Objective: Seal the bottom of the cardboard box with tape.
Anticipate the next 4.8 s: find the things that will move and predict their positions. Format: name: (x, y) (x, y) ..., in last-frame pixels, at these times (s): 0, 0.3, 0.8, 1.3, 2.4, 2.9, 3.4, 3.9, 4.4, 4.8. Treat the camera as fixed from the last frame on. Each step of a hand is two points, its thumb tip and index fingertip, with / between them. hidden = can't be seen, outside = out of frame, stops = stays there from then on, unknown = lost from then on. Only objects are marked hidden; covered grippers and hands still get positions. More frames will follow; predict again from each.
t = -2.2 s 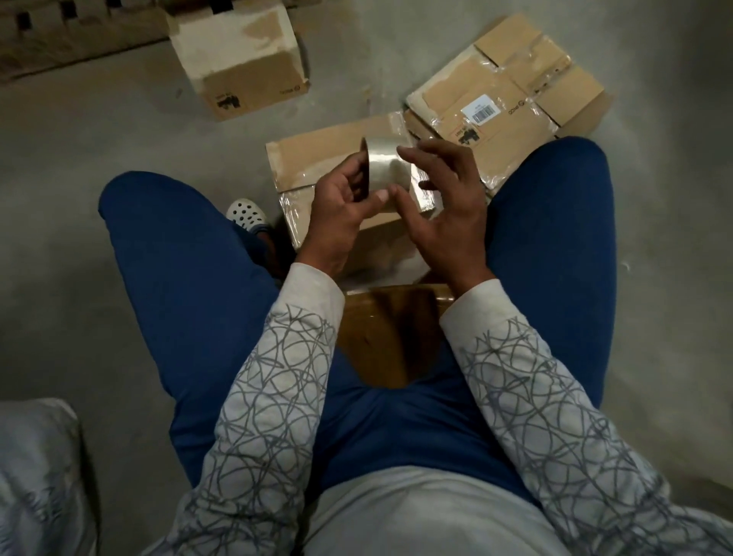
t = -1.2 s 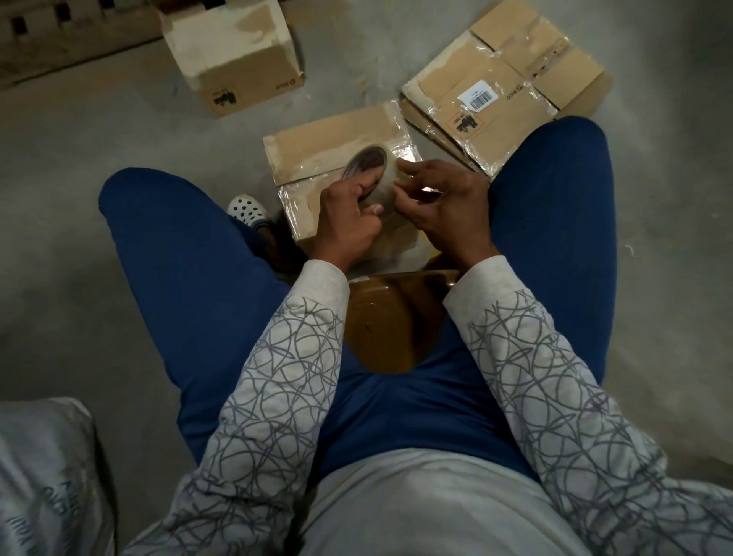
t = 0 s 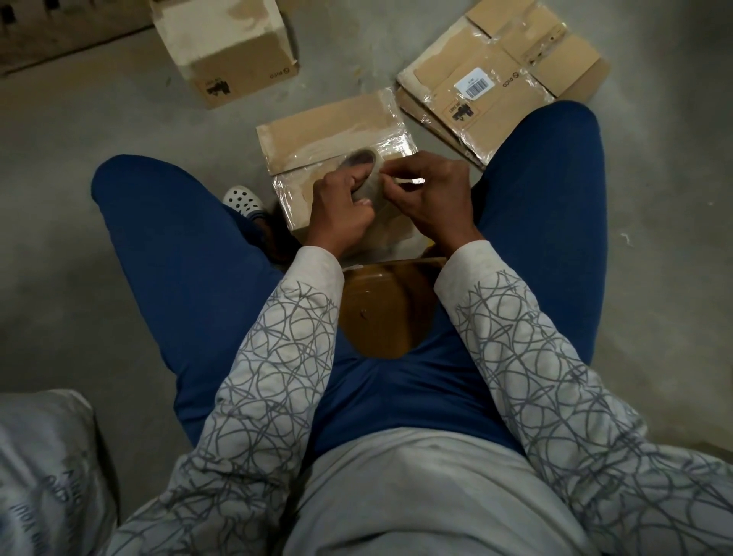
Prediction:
left hand: (369, 205)/(376, 170) (368, 204)/(379, 175) (364, 208)/(373, 175) (363, 208)/(372, 176) (362, 209)/(369, 177) (365, 211)/(372, 184) (367, 208)/(375, 181) (361, 211)/(368, 180) (364, 213)/(369, 184) (368, 210)/(373, 190)
right hand: (386, 175)/(387, 166) (373, 189)/(382, 171) (378, 183)/(382, 176) (380, 185)/(383, 177) (378, 187)/(380, 179) (379, 187)/(382, 181) (379, 186)/(380, 182) (374, 190)/(376, 180) (380, 188)/(383, 182) (377, 193)/(377, 184)

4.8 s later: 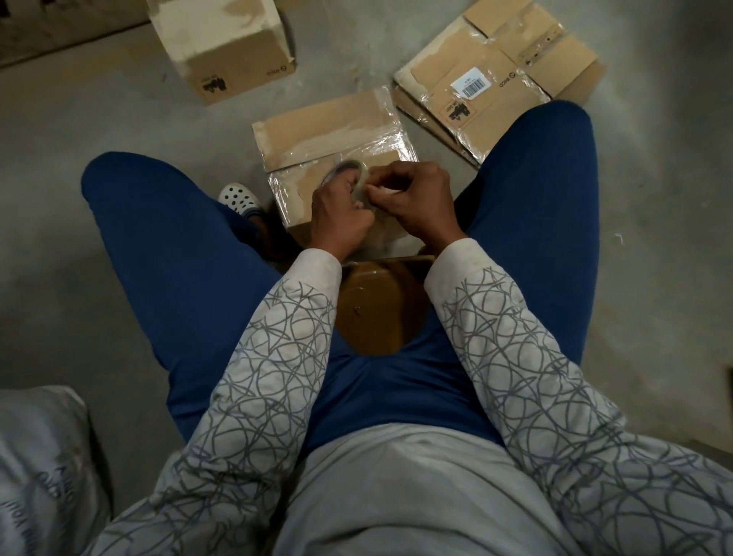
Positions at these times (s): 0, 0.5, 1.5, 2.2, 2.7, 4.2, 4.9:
roll of clear packing tape: (348, 185) (347, 176) (345, 175) (342, 175) (342, 175) (354, 178) (368, 177)
left hand: (363, 207)/(368, 187) (371, 194)/(367, 180) (364, 209)/(371, 186) (355, 203)/(358, 175) (362, 204)/(367, 188) (358, 209)/(354, 161) (364, 210)/(360, 160)
right hand: (371, 190)/(372, 182) (373, 182)/(375, 171) (375, 185)/(378, 178) (369, 182)/(369, 169) (372, 181)/(376, 179) (373, 174)/(373, 171) (395, 162)/(396, 162)

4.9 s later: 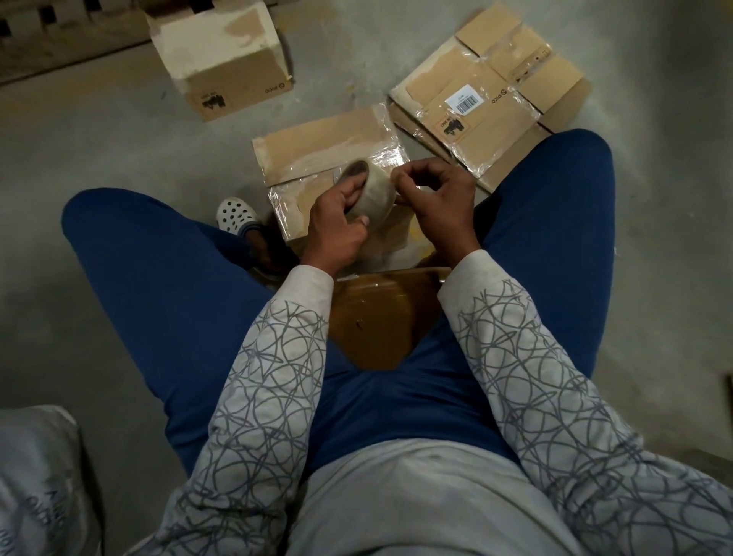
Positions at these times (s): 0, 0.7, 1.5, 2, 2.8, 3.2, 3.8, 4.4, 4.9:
roll of clear packing tape: (369, 191) (373, 198) (377, 210) (370, 213) (374, 220) (365, 232) (360, 210) (343, 204) (338, 196)
left hand: (365, 224)/(362, 175) (369, 224)/(366, 183) (363, 233)/(372, 190) (355, 235)/(365, 197) (366, 242)/(379, 204) (348, 249)/(371, 216) (357, 205)/(363, 193) (331, 180)/(334, 186) (330, 183)/(326, 178)
right hand: (396, 177)/(397, 177) (381, 181)/(384, 170) (395, 176)/(394, 182) (404, 162)/(386, 179) (381, 189)/(382, 183) (423, 156)/(423, 155) (407, 172)/(411, 167) (406, 209)/(409, 170) (371, 198)/(393, 204)

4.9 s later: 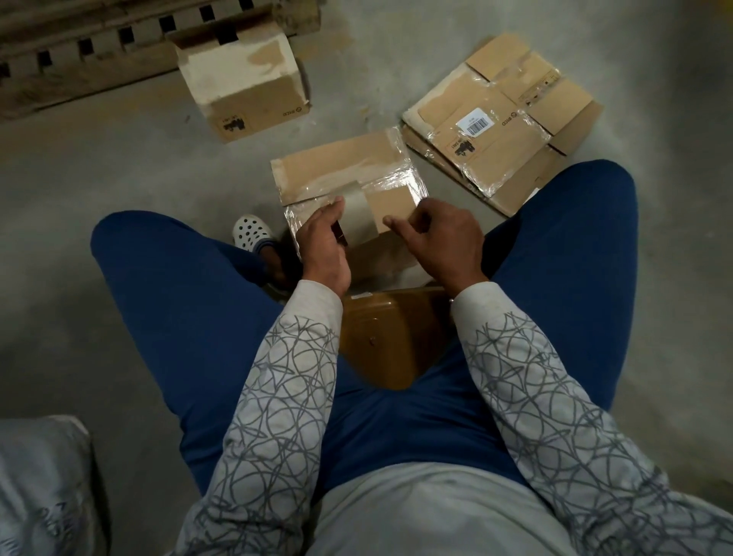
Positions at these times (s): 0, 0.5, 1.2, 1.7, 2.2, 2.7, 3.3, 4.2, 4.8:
roll of clear packing tape: (354, 217) (390, 206) (399, 217) (398, 224) (400, 216) (404, 209) stops
left hand: (346, 204)/(343, 199) (386, 206)/(377, 170) (385, 211)/(396, 187) (376, 214)/(390, 193) (399, 221)/(396, 197) (389, 213)/(381, 203) (389, 213)/(387, 210) (383, 210)/(376, 208) (362, 211)/(379, 203)
right hand: (386, 218)/(407, 224) (404, 210)/(397, 209) (410, 214)/(400, 205) (414, 212)/(401, 210) (408, 200)/(400, 209) (407, 206)/(406, 205) (409, 205)/(409, 202) (410, 200)/(406, 202) (416, 196)/(409, 201)

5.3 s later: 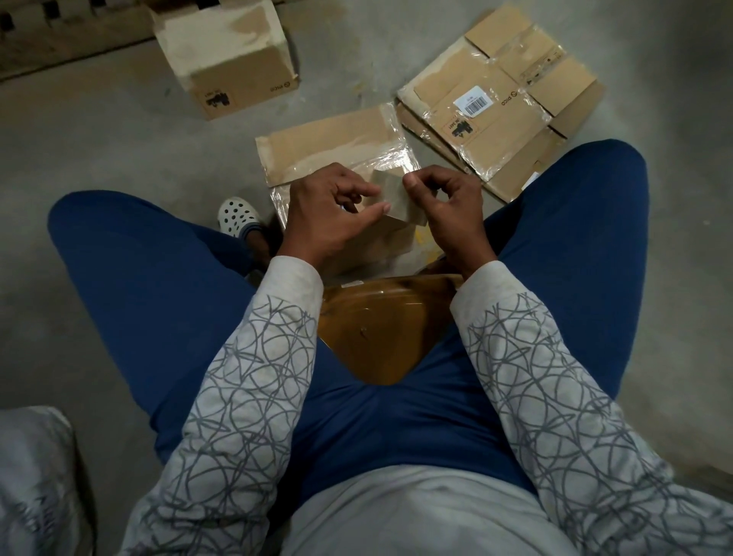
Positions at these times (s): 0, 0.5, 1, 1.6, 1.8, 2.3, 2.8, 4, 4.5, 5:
roll of clear packing tape: (399, 197) (401, 190) (395, 193) (398, 196) (397, 197) (392, 202) (390, 201) (477, 174) (450, 179) (440, 184)
left hand: (386, 204)/(376, 189) (387, 198)/(382, 194) (353, 185)/(351, 185) (372, 189)/(369, 194) (382, 203)/(361, 197) (368, 195)/(362, 189) (332, 177)/(332, 175) (303, 175)/(303, 173) (304, 176)/(300, 168) (347, 190)/(347, 182)
right hand: (407, 181)/(402, 187) (412, 176)/(408, 178) (412, 176)/(404, 177) (410, 177)/(402, 182) (408, 180)/(401, 184) (400, 185)/(395, 195) (414, 181)/(405, 193) (497, 155)/(462, 145) (475, 153)/(439, 147) (464, 156)/(429, 153)

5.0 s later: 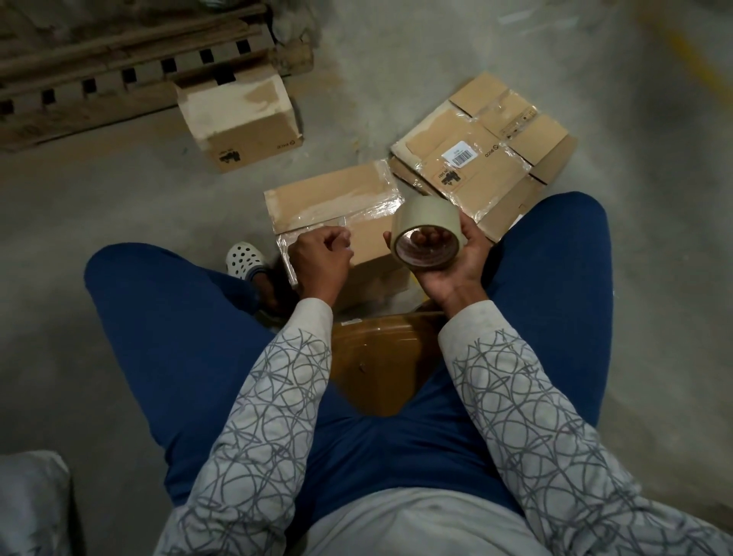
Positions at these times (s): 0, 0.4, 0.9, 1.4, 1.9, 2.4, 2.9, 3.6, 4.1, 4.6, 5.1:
roll of clear packing tape: (427, 233) (426, 234) (427, 233) (424, 233) (409, 242) (390, 245) (377, 235) (384, 230) (368, 234) (379, 230) (377, 230)
left hand: (346, 238)/(346, 231) (373, 265)/(368, 250) (378, 316)/(392, 291) (359, 293)/(380, 268) (389, 244)/(385, 225) (389, 253)/(383, 254) (382, 263)/(378, 242) (378, 272)/(371, 244) (367, 236)/(364, 237) (375, 239)/(369, 235) (381, 248)/(370, 239)
right hand: (446, 210)/(416, 206) (446, 211)/(418, 207) (445, 212)/(417, 208) (443, 211)/(418, 209) (430, 217)/(405, 221) (406, 215)/(410, 225) (390, 228)/(384, 233) (392, 225)/(380, 232) (380, 242)/(374, 243) (387, 235)/(382, 234) (397, 235)/(391, 232)

